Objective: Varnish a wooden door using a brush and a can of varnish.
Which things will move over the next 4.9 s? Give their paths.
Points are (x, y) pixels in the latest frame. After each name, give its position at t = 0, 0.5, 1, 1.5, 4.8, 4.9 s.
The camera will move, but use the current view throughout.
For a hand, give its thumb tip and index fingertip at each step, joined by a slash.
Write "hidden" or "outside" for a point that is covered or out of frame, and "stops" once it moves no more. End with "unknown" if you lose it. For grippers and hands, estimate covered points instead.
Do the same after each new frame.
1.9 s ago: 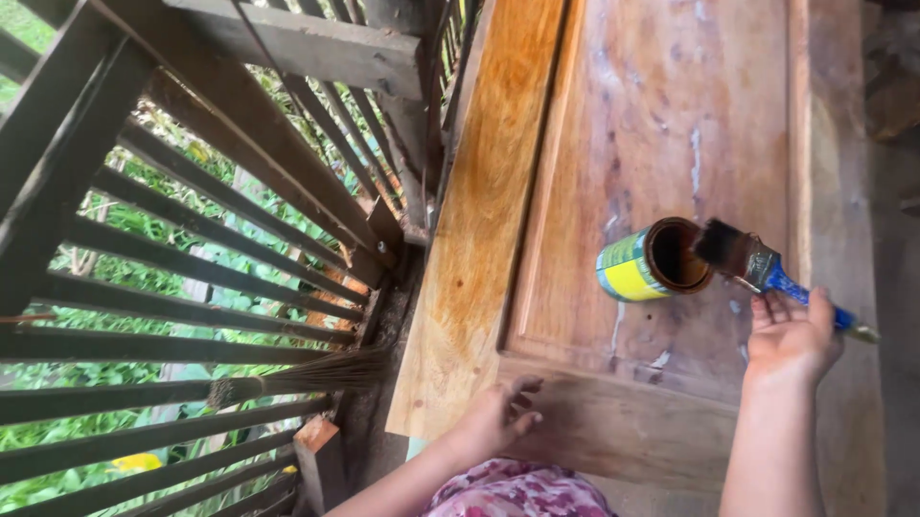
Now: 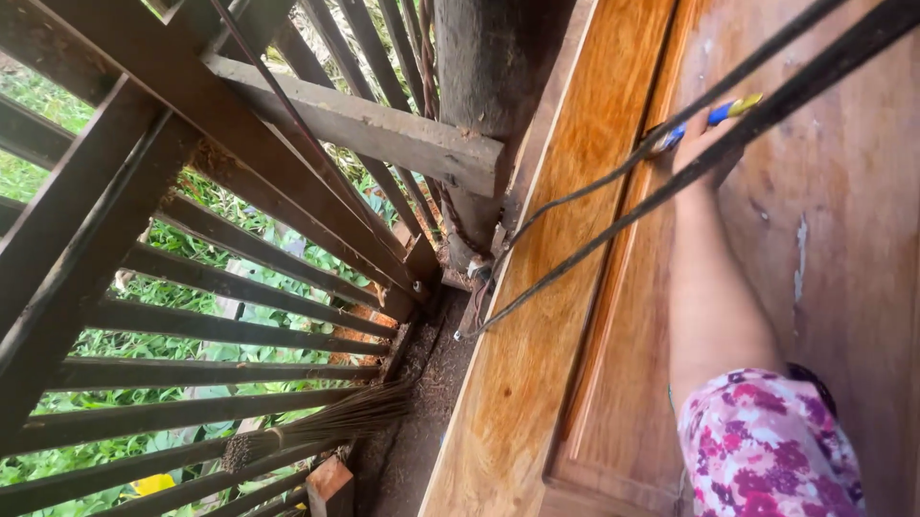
paintbrush with blue and yellow handle: (696, 124) (649, 382) (641, 437) (679, 245) (717, 48) (713, 59)
right hand: (706, 108)/(729, 101) (650, 373)/(666, 377) (637, 419)/(652, 428) (675, 230)/(693, 227) (720, 20)/(737, 21) (718, 31)/(737, 27)

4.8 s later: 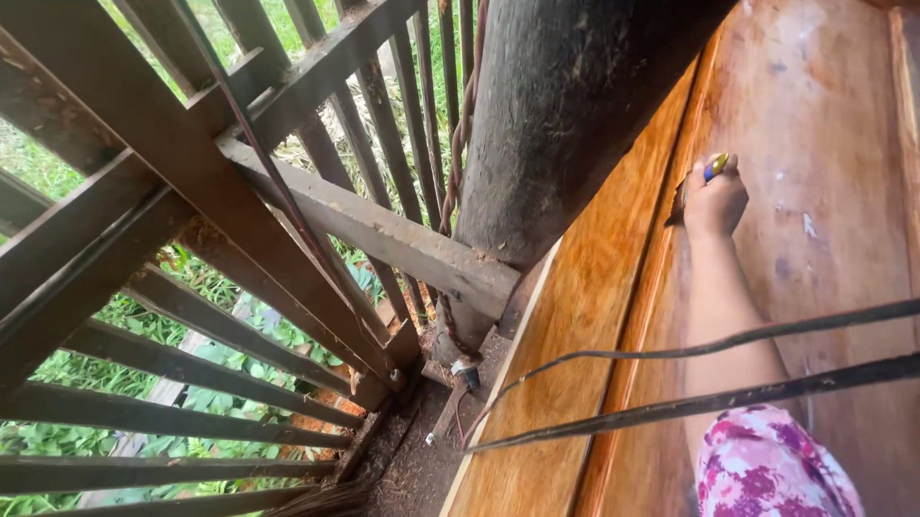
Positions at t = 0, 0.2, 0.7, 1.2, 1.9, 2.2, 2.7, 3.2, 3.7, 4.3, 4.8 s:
paintbrush with blue and yellow handle: (697, 185) (693, 193) (633, 348) outside outside outside outside outside outside outside outside
right hand: (700, 162)/(715, 163) (698, 170)/(715, 168) (626, 334)/(640, 331) outside outside outside outside outside outside outside outside

